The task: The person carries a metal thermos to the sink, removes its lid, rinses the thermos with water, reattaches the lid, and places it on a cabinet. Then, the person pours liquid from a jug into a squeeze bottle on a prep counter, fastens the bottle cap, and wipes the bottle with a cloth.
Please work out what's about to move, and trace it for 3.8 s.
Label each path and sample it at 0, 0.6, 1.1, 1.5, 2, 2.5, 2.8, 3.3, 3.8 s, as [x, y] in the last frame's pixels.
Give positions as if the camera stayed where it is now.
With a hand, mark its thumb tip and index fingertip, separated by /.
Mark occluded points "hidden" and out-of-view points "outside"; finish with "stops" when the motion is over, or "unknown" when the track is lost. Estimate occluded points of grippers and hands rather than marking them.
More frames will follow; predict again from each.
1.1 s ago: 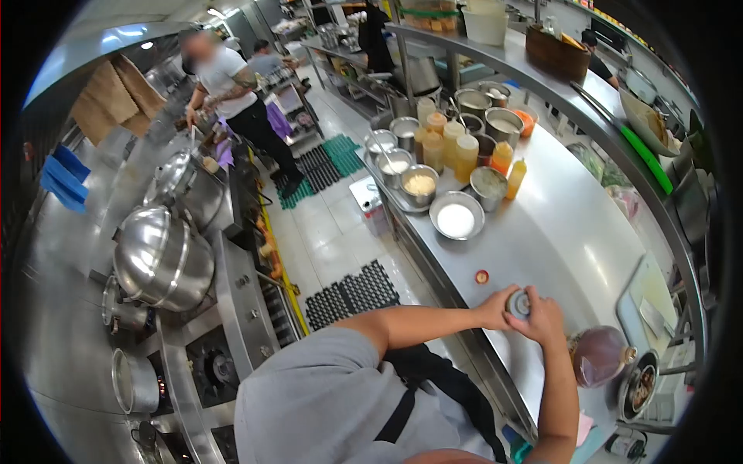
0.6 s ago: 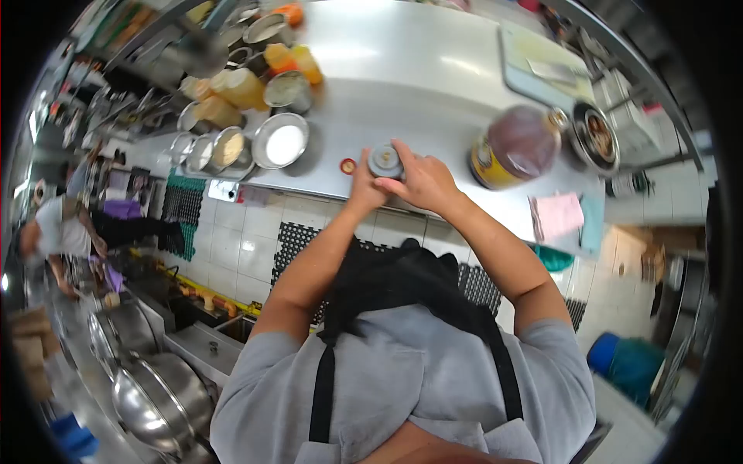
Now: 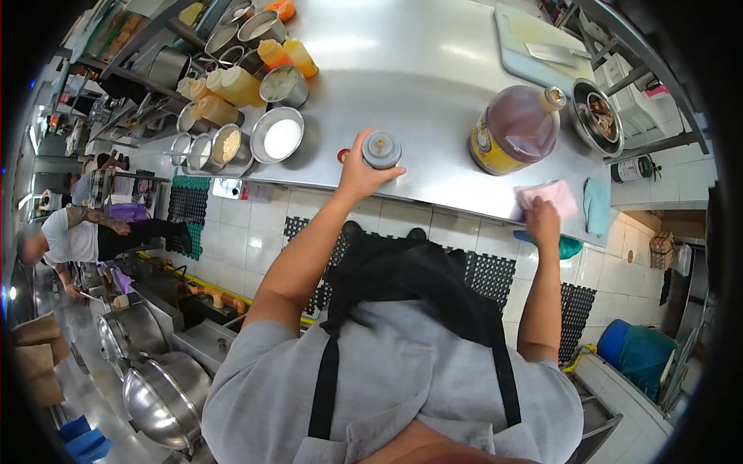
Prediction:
pink cloth: [549, 198] [398, 155] [430, 136] [398, 139] [396, 128] [396, 138] [376, 128] [370, 122] [430, 140]
left hand: [403, 169]/[378, 131] [396, 156]/[367, 138] [398, 173]/[370, 132] [393, 172]/[380, 128] [395, 165]/[377, 126] [399, 160]/[375, 122] [387, 164]/[375, 125] [389, 156]/[376, 118] [393, 160]/[384, 123]
right hand: [531, 206]/[538, 202] [392, 173]/[377, 157] [439, 137]/[425, 119] [421, 141]/[404, 132] [425, 142]/[413, 131] [412, 153]/[400, 140] [409, 137]/[382, 128] [403, 121]/[374, 117] [450, 138]/[432, 126]

